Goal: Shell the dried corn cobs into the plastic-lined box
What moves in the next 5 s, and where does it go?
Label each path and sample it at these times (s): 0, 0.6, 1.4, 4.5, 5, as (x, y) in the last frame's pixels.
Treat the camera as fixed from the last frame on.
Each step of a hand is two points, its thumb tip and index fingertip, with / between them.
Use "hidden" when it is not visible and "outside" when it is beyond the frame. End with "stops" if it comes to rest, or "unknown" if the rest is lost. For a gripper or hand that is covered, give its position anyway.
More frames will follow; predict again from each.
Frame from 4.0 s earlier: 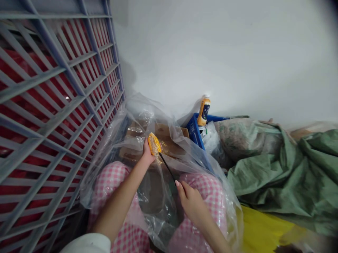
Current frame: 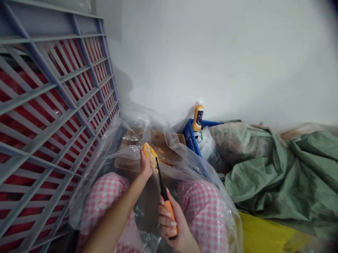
orange-handled screwdriver: (165, 198) (169, 194) (171, 193) (166, 193) (167, 190)
right hand: (170, 189)/(162, 201) (168, 188)/(166, 204) (170, 189)/(172, 206) (167, 195)/(166, 207) (167, 191)/(165, 203)

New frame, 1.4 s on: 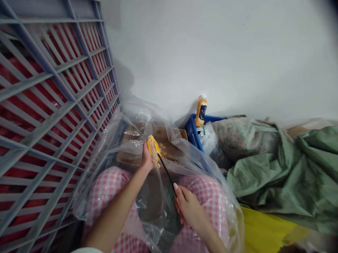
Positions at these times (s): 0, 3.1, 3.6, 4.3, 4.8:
orange-handled screwdriver: (173, 187) (168, 188) (169, 184) (181, 192) (170, 191)
right hand: (172, 183)/(174, 200) (169, 189)/(168, 200) (169, 185)/(167, 196) (180, 181)/(181, 198) (168, 183)/(169, 200)

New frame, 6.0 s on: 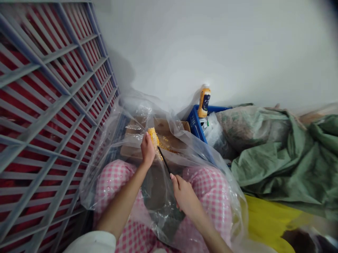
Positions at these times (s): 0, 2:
orange-handled screwdriver: (171, 174) (184, 174)
right hand: (170, 175)/(170, 187) (184, 165)/(179, 181)

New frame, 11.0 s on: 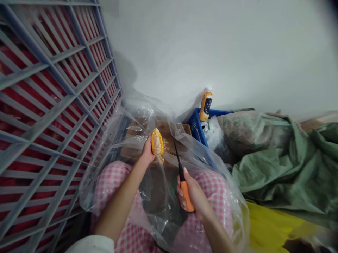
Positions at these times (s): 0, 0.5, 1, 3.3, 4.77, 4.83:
dried yellow corn cob: (157, 142) hidden hidden hidden (149, 140) (149, 140)
orange-handled screwdriver: (182, 177) (174, 186) (174, 185) (167, 148) (166, 145) (165, 146)
right hand: (182, 168)/(177, 184) (176, 189)/(174, 199) (177, 189)/(174, 198) (161, 151)/(162, 152) (161, 145)/(161, 147) (161, 145)/(161, 147)

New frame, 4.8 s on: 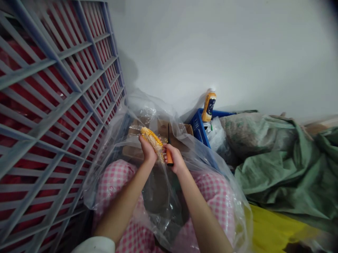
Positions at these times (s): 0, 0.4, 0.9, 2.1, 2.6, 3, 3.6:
orange-handled screwdriver: (168, 146) (166, 147) (168, 145) (175, 174) (172, 175) (172, 172) (172, 179)
right hand: (164, 145)/(164, 147) (164, 148)/(163, 149) (165, 147)/(164, 148) (177, 179)/(174, 182) (174, 181)/(171, 185) (174, 178)/(173, 184) (169, 175)/(167, 185)

